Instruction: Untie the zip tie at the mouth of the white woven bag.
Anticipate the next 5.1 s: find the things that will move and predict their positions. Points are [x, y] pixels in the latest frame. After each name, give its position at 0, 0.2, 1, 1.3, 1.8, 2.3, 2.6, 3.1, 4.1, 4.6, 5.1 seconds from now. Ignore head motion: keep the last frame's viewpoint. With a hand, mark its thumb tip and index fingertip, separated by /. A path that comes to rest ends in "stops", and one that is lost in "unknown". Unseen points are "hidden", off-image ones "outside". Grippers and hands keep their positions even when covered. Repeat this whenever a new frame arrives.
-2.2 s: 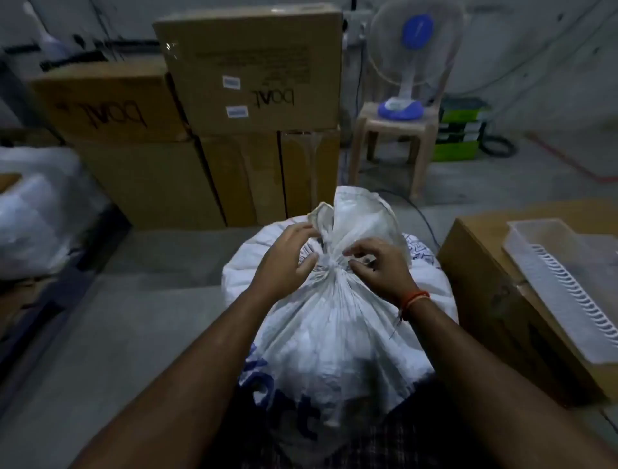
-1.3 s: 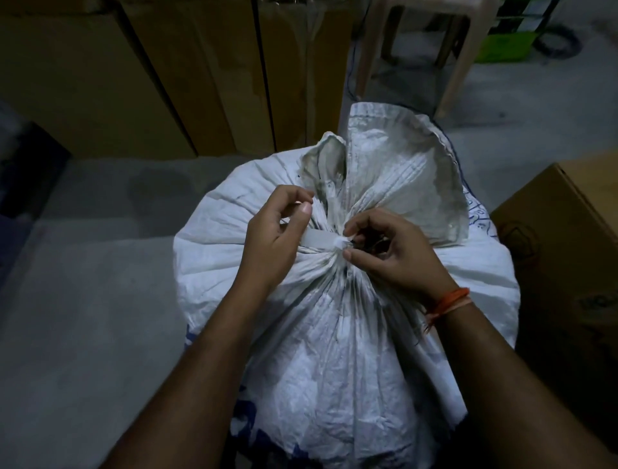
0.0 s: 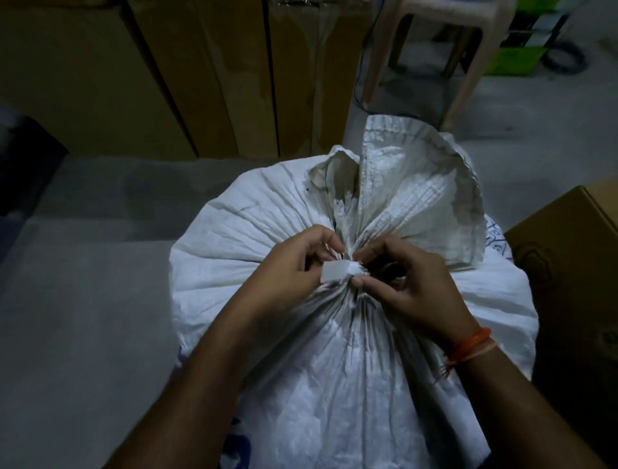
white zip tie: [346, 270] [356, 271] [358, 280] [357, 278] [363, 278] stops
left hand: [343, 266]/[344, 254] [346, 272]/[350, 260] [348, 273]/[351, 264] [346, 272]/[355, 276] [354, 272]/[362, 267] [352, 276]/[356, 276] [355, 275]/[358, 274] [361, 273]/[365, 272] [355, 278]/[357, 277] [357, 277]/[357, 277] [362, 277]/[361, 274]
right hand: [352, 279]/[362, 263] [357, 280]/[369, 263] [365, 285]/[379, 280] [360, 283]/[368, 278] [368, 287]/[373, 278] [366, 289]/[373, 282] [368, 287]/[375, 281] [366, 289]/[372, 281] stops

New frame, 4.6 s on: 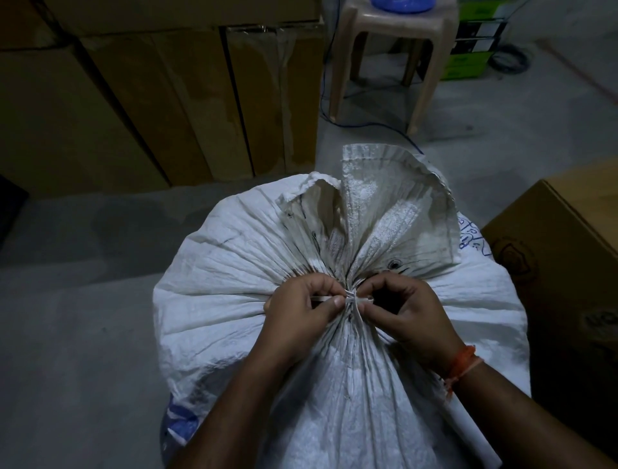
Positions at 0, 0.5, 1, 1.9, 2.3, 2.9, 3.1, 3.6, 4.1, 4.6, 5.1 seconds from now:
right hand: [355, 307]/[360, 298] [353, 307]/[356, 298] [353, 308]/[358, 299] [353, 307]/[358, 299] [352, 307]/[357, 298] [352, 308]/[357, 299] [354, 308]/[357, 300] [354, 307]/[355, 297] [354, 295]/[357, 288] stops

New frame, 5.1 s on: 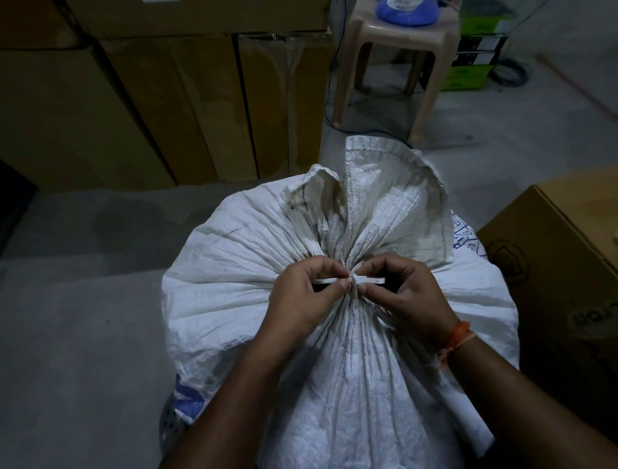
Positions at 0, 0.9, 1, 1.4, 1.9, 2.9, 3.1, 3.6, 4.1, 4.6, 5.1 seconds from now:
white zip tie: [354, 280] [350, 290] [349, 292] [346, 290] [346, 291] [349, 293] [349, 293] [349, 293] [348, 292] [360, 289] [350, 284]
left hand: [348, 281]/[344, 279] [344, 289]/[340, 288] [346, 290]/[341, 288] [343, 290]/[337, 286] [336, 289]/[337, 287] [334, 289]/[336, 287] [336, 291]/[338, 291] [331, 290]/[333, 291] [333, 288]/[334, 290] [352, 278]/[341, 265] [348, 287]/[345, 277]
right hand: [355, 287]/[359, 278] [355, 296]/[357, 287] [354, 296]/[356, 287] [353, 298]/[355, 289] [353, 299]/[355, 290] [352, 299]/[356, 291] [351, 300]/[355, 293] [353, 300]/[357, 291] [353, 299]/[356, 292] [352, 299]/[355, 289] [358, 289]/[367, 287]

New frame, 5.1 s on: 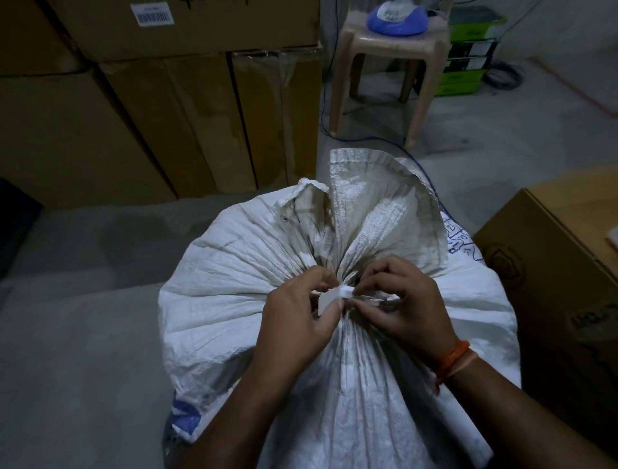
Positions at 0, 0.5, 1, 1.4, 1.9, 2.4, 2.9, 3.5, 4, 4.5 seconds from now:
left hand: [341, 296]/[338, 286] [338, 295]/[342, 280] [336, 294]/[345, 289] [321, 303]/[331, 295] [330, 302]/[339, 295] stops
right hand: [351, 298]/[360, 295] [359, 297]/[363, 294] [374, 327]/[392, 332] [357, 313]/[355, 314] [359, 287]/[363, 288] [343, 267]/[322, 241] [338, 269]/[328, 247] [365, 314]/[358, 304] [358, 305]/[353, 300] [352, 304]/[352, 297]

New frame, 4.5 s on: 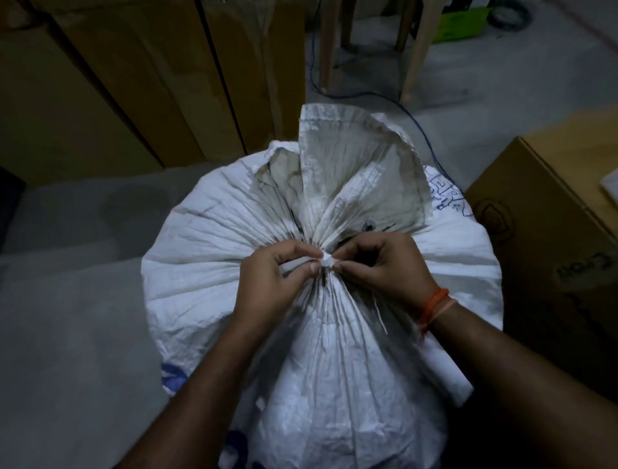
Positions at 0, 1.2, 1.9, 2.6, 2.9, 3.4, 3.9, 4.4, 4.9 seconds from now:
right hand: [334, 265]/[335, 258] [346, 269]/[344, 265] [345, 269]/[341, 264] [349, 269]/[345, 263] [340, 268]/[339, 264] [349, 269]/[346, 264] [348, 274]/[347, 266] [339, 267]/[335, 260] [345, 269]/[338, 262]

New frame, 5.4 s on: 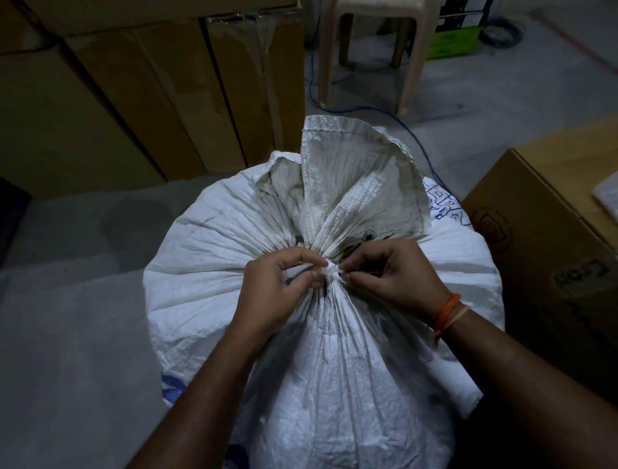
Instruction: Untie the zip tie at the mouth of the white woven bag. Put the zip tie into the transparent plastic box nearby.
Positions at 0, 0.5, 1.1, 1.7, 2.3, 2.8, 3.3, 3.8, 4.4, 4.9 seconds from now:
white zip tie: [331, 271] [330, 270] [327, 267] [326, 274] [379, 288] [387, 300] [407, 280] [454, 290] [570, 282] outside
white woven bag: [326, 304] [327, 302] [325, 302] [325, 304] [335, 313] [374, 351] [374, 351] [356, 308] [350, 317] [350, 317]
left hand: [312, 272]/[321, 266] [312, 270]/[321, 266] [313, 270]/[318, 261] [320, 276]/[321, 272] [294, 301]/[306, 292] [366, 342]/[385, 329] [389, 285]/[404, 259] [400, 266]/[410, 261] [433, 271]/[450, 274] [582, 309]/[602, 308]
right hand: [346, 276]/[342, 270] [346, 276]/[343, 271] [335, 273]/[338, 265] [327, 280]/[328, 267] [382, 295]/[377, 277] [389, 307]/[394, 302] [434, 302]/[430, 293] [514, 332]/[504, 327] outside outside

